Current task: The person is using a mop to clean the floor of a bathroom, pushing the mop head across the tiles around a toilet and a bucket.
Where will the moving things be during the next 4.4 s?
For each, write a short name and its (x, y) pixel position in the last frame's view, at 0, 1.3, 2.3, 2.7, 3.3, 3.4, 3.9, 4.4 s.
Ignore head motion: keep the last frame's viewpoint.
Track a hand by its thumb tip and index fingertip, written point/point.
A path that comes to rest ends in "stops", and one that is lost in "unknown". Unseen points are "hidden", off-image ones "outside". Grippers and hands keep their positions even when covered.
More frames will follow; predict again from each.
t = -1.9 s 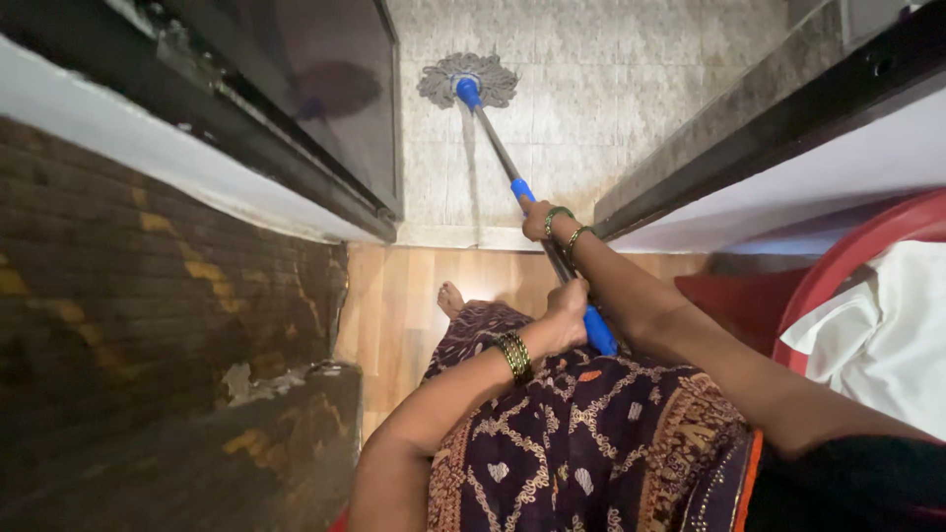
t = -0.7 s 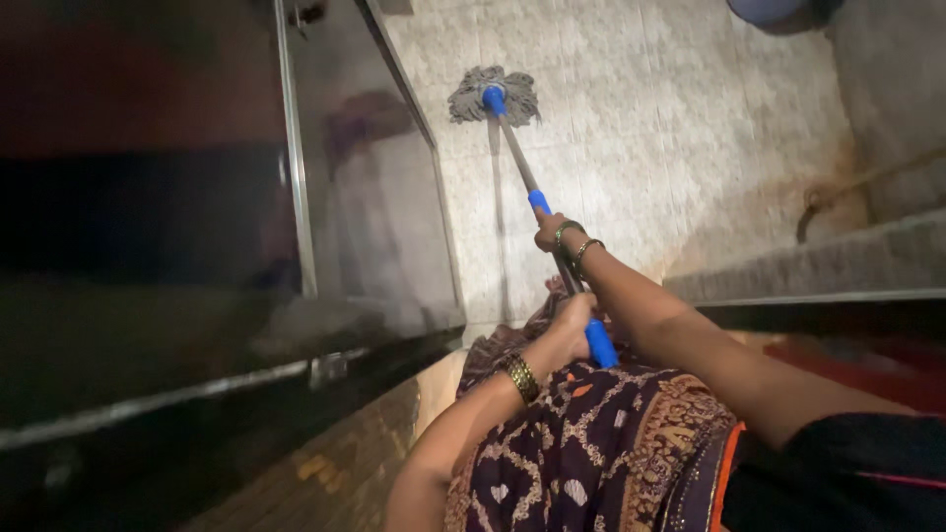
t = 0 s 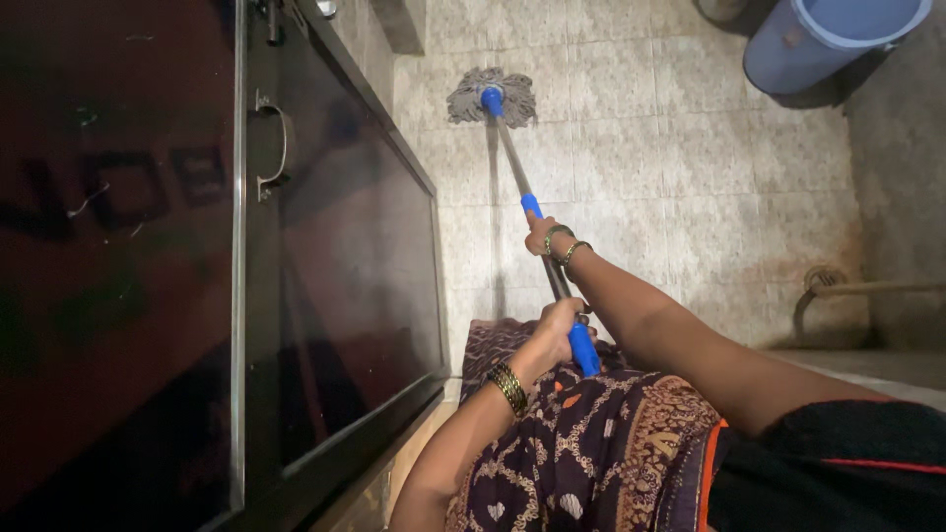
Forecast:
blue-handled string mop: (525, 188) (539, 200) (521, 190) (521, 186) (536, 191) stops
left hand: (584, 306)/(585, 310) (582, 308)/(583, 308) (574, 304)/(562, 296) (575, 301)/(560, 291) (582, 298)/(569, 292) (584, 299)/(571, 290) (579, 306)/(562, 295) (577, 313)/(567, 305)
right hand: (538, 240)/(533, 212) (537, 249)/(534, 219) (516, 243)/(512, 211) (515, 241)/(513, 205) (526, 239)/(526, 207) stops

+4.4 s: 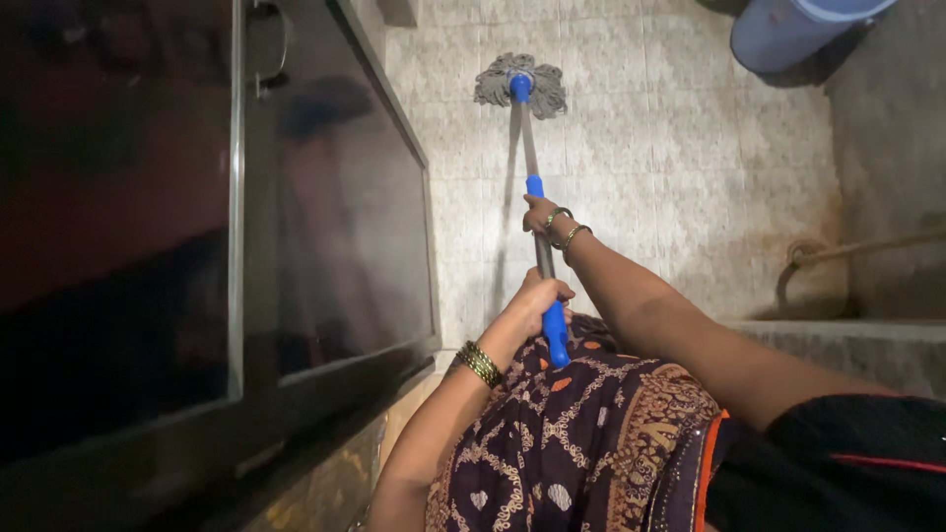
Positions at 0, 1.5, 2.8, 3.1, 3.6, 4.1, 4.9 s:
right hand: (524, 226)/(524, 194) (530, 227)/(531, 197) (525, 220)/(525, 188) (523, 219)/(525, 181) (530, 224)/(528, 201) (537, 225)/(537, 211) (535, 220)/(536, 186)

